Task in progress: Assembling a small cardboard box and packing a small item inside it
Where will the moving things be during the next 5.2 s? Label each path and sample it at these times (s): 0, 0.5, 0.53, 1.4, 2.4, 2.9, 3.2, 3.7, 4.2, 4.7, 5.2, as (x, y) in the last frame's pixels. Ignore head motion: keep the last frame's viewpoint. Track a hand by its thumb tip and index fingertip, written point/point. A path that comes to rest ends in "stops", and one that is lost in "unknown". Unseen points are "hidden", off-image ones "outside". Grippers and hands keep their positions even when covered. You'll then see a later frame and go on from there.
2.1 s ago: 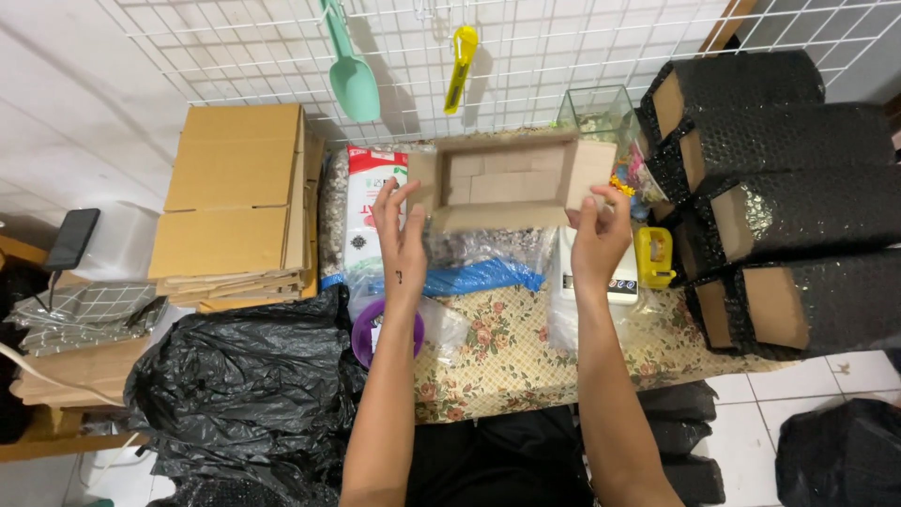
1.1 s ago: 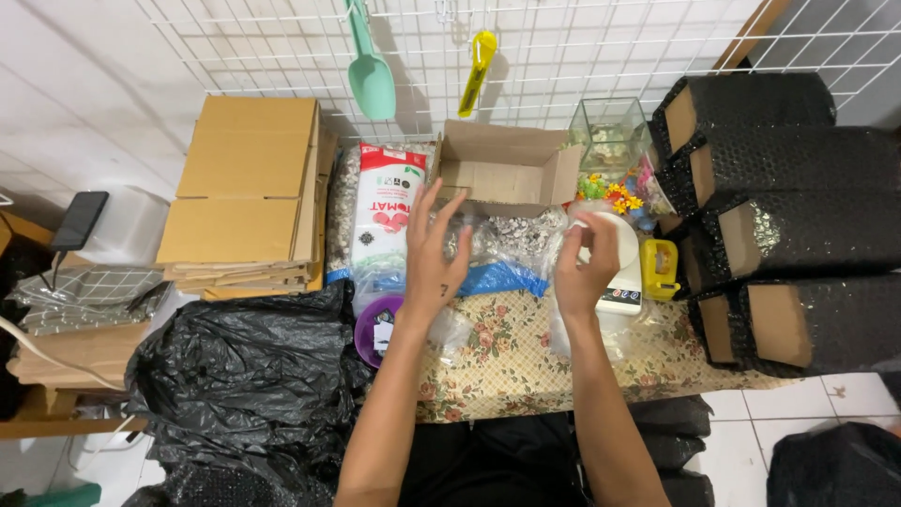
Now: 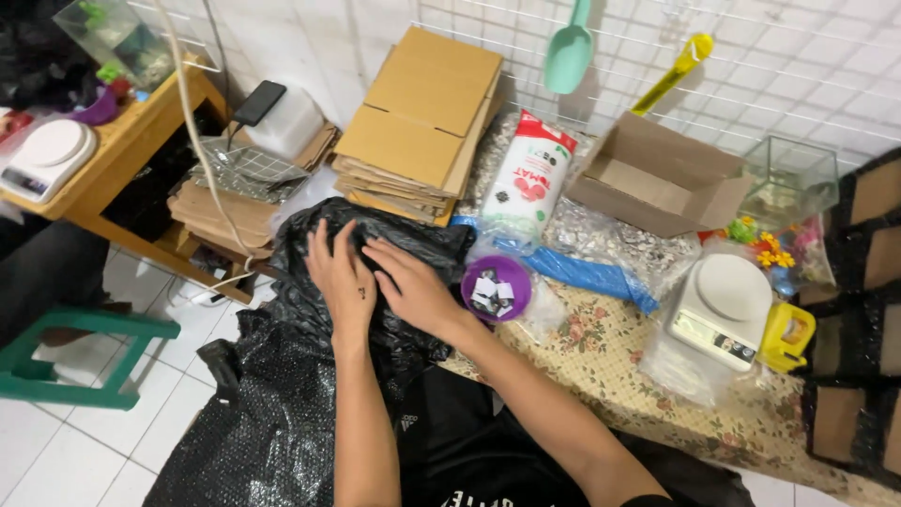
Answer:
small black plastic bag: (369, 246) (354, 248) (353, 246) (500, 267) (592, 277) (659, 272) (656, 267) (616, 270) (626, 279) (625, 289) (608, 271)
left hand: (351, 256)/(353, 224) (320, 252)/(317, 232) (317, 253)/(318, 233) (424, 250)/(436, 199) (548, 221)/(543, 206) (600, 253)/(601, 241) (664, 306)/(653, 265) (572, 244)/(571, 219) (638, 280)/(610, 255) (585, 264)/(597, 270) (573, 263)/(576, 219)
right hand: (378, 274)/(362, 250) (387, 256)/(379, 239) (388, 255)/(381, 237) (522, 245)/(523, 230) (616, 306)/(630, 256) (720, 271)/(731, 268) (682, 258)/(687, 243) (636, 279)/(660, 251) (633, 270)/(646, 242) (658, 269)/(663, 258) (607, 306)/(636, 252)

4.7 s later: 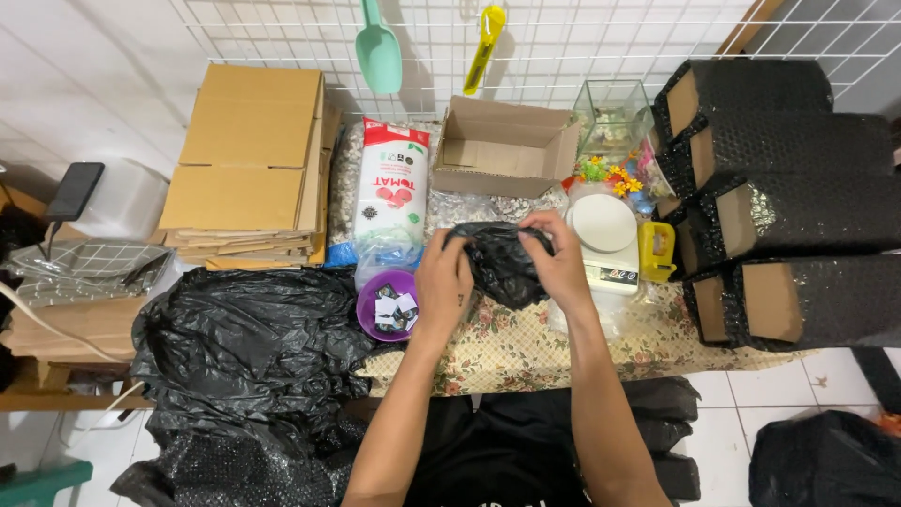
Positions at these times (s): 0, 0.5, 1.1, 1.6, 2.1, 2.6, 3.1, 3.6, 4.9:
small black plastic bag: (500, 261) (477, 251) (500, 252) (489, 256) (467, 248) (385, 206) (365, 190) (381, 196) (493, 240)
small clear packet of pebbles: hidden hidden hidden hidden hidden (468, 225) (449, 219) (453, 225) (479, 236)
left hand: (460, 249)/(474, 250) (447, 253)/(434, 210) (484, 257)/(476, 249) (460, 255)/(461, 228) (419, 241)/(422, 218) (350, 224)/(319, 203) (342, 226)/(314, 201) (357, 228)/(333, 201) (448, 240)/(461, 209)
right hand: (521, 233)/(520, 221) (486, 284)/(497, 223) (530, 231)/(529, 215) (502, 249)/(515, 207) (531, 221)/(524, 203) (468, 229)/(467, 214) (461, 242)/(463, 206) (464, 257)/(460, 220) (473, 253)/(473, 227)

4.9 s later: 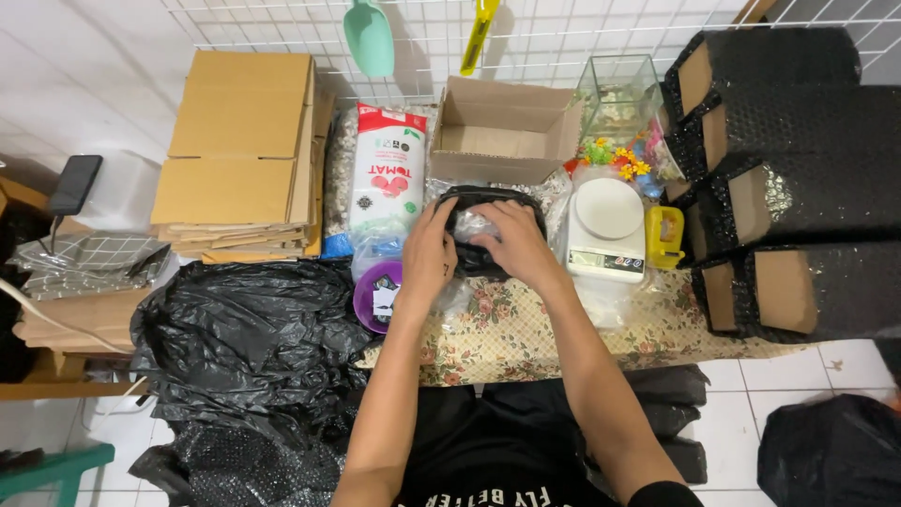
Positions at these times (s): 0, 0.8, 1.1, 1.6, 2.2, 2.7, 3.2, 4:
small black plastic bag: (490, 230) (507, 227) (502, 232) (492, 204) (474, 204) (495, 202) (526, 186) (498, 159)
small clear packet of pebbles: (476, 225) (501, 239) (487, 227) hidden hidden hidden hidden hidden
left hand: (443, 231)/(455, 198) (505, 251)/(505, 224) (492, 237)/(476, 212) (412, 198)/(436, 198) (440, 231)/(375, 188) (431, 210)/(418, 186) (520, 247)/(466, 209) (456, 177)/(459, 175)
right hand: (470, 244)/(469, 217) (527, 241)/(537, 215) (543, 224)/(534, 208) (591, 168)/(594, 151) (509, 238)/(527, 195) (522, 203)/(522, 183) (563, 191)/(548, 187) (539, 187)/(542, 177)

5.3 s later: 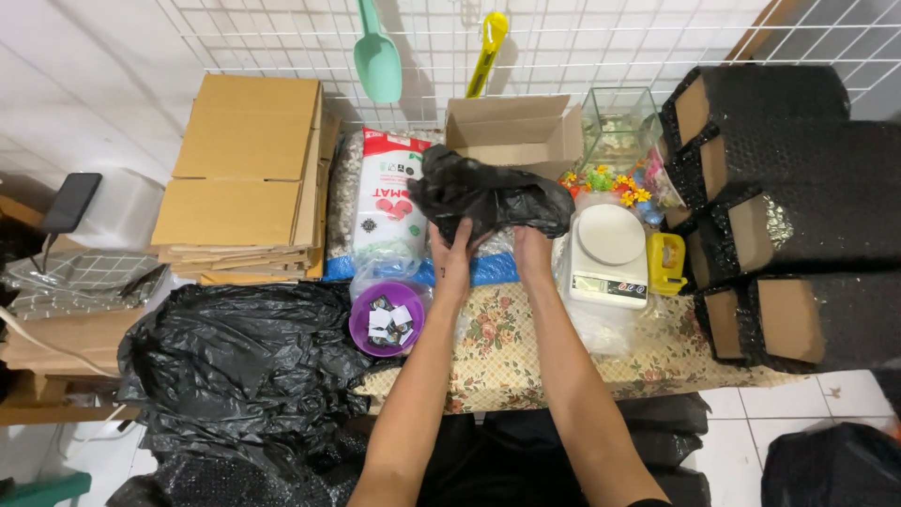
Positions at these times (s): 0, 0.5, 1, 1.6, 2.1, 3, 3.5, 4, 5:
small black plastic bag: (490, 196) (495, 200) (484, 198) (485, 212) (472, 208) (497, 212) (477, 197) (481, 250) (475, 155)
left hand: (468, 218)/(438, 199) (464, 210)/(440, 192) (455, 220)/(430, 216) (462, 220)/(469, 207) (445, 223)/(432, 210) (490, 227)/(434, 194) (378, 193)/(342, 168) (460, 218)/(464, 208) (470, 204)/(471, 198)
right hand: (508, 218)/(517, 194) (519, 223)/(528, 204) (521, 210)/(529, 195) (514, 202)/(533, 197) (465, 232)/(485, 200) (500, 215)/(501, 201) (534, 199)/(528, 189) (516, 218)/(503, 213) (509, 213)/(504, 206)

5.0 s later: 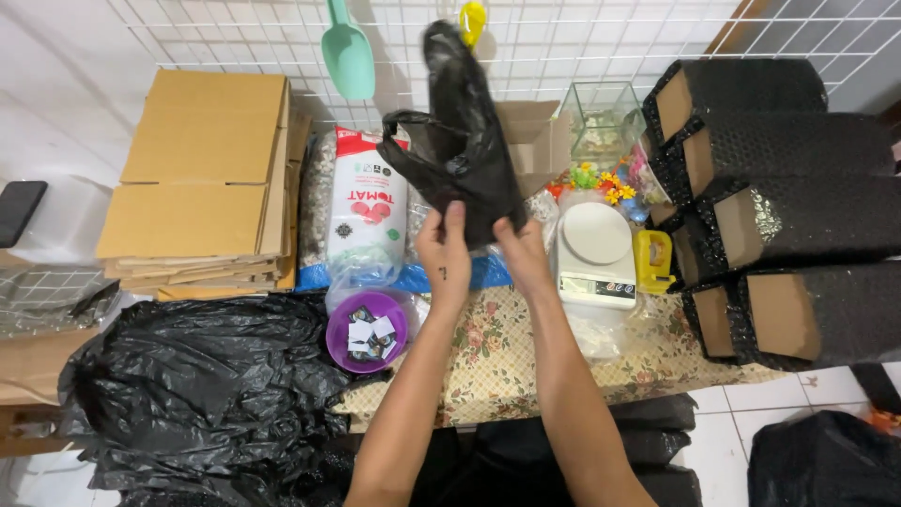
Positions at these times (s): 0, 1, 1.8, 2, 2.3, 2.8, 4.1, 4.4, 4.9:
small black plastic bag: (462, 155) (475, 161) (453, 205) (448, 215) (459, 221) (471, 218) (484, 234) (480, 231) (474, 224)
left hand: (457, 207)/(459, 200) (455, 216)/(466, 219) (456, 217)/(445, 209) (447, 213)/(419, 198) (449, 212)/(411, 211) (450, 222)/(414, 201) (477, 214)/(451, 195) (473, 213)/(441, 192) (471, 216)/(444, 202)
right hand: (499, 215)/(493, 207) (482, 223)/(481, 216) (480, 237)/(470, 232) (488, 237)/(478, 227) (518, 222)/(496, 184) (511, 227)/(502, 190) (505, 210)/(503, 196) (500, 211)/(497, 194) (502, 211)/(509, 181)

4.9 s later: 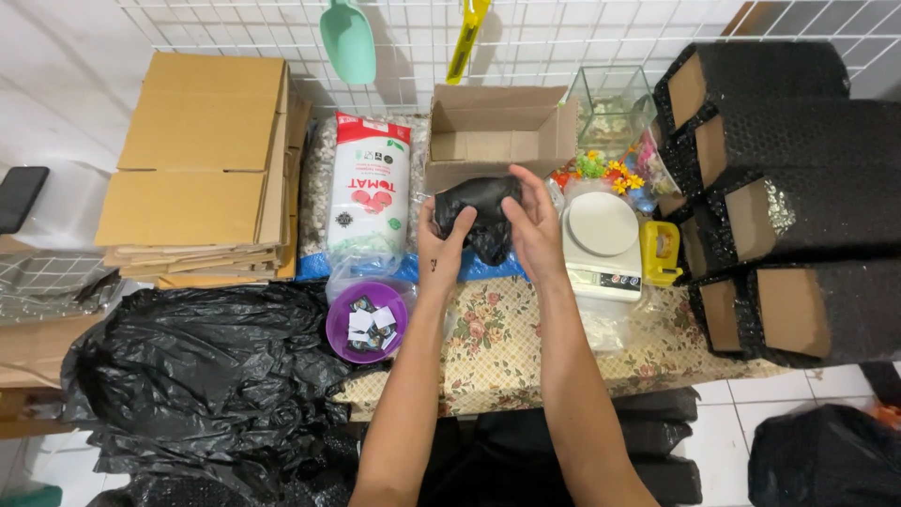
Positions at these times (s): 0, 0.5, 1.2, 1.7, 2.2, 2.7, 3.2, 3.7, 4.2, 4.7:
small open cardboard box: (500, 132) (500, 132) (500, 132) (500, 132) (500, 132) (500, 132) (500, 132) (500, 132) (502, 146) (493, 198)
small black plastic bag: (477, 213) (474, 207) (481, 203) (478, 204) (501, 200) (554, 180) (516, 204) (517, 205) (600, 188) (496, 197)
left hand: (474, 204)/(447, 189) (464, 207)/(437, 191) (473, 207)/(451, 178) (469, 227)/(450, 180) (491, 223)/(474, 184) (530, 186)/(547, 155) (487, 184)/(484, 185) (480, 205)/(488, 200) (480, 194)/(489, 186) (491, 266)/(488, 239)
right hand: (507, 200)/(514, 168) (493, 212)/(500, 187) (525, 209)/(506, 204) (494, 200)/(491, 183) (504, 201)/(512, 182) (553, 190)/(572, 172) (506, 207)/(515, 174) (503, 203)/(508, 181) (582, 189)/(603, 170) (489, 208)/(487, 183)

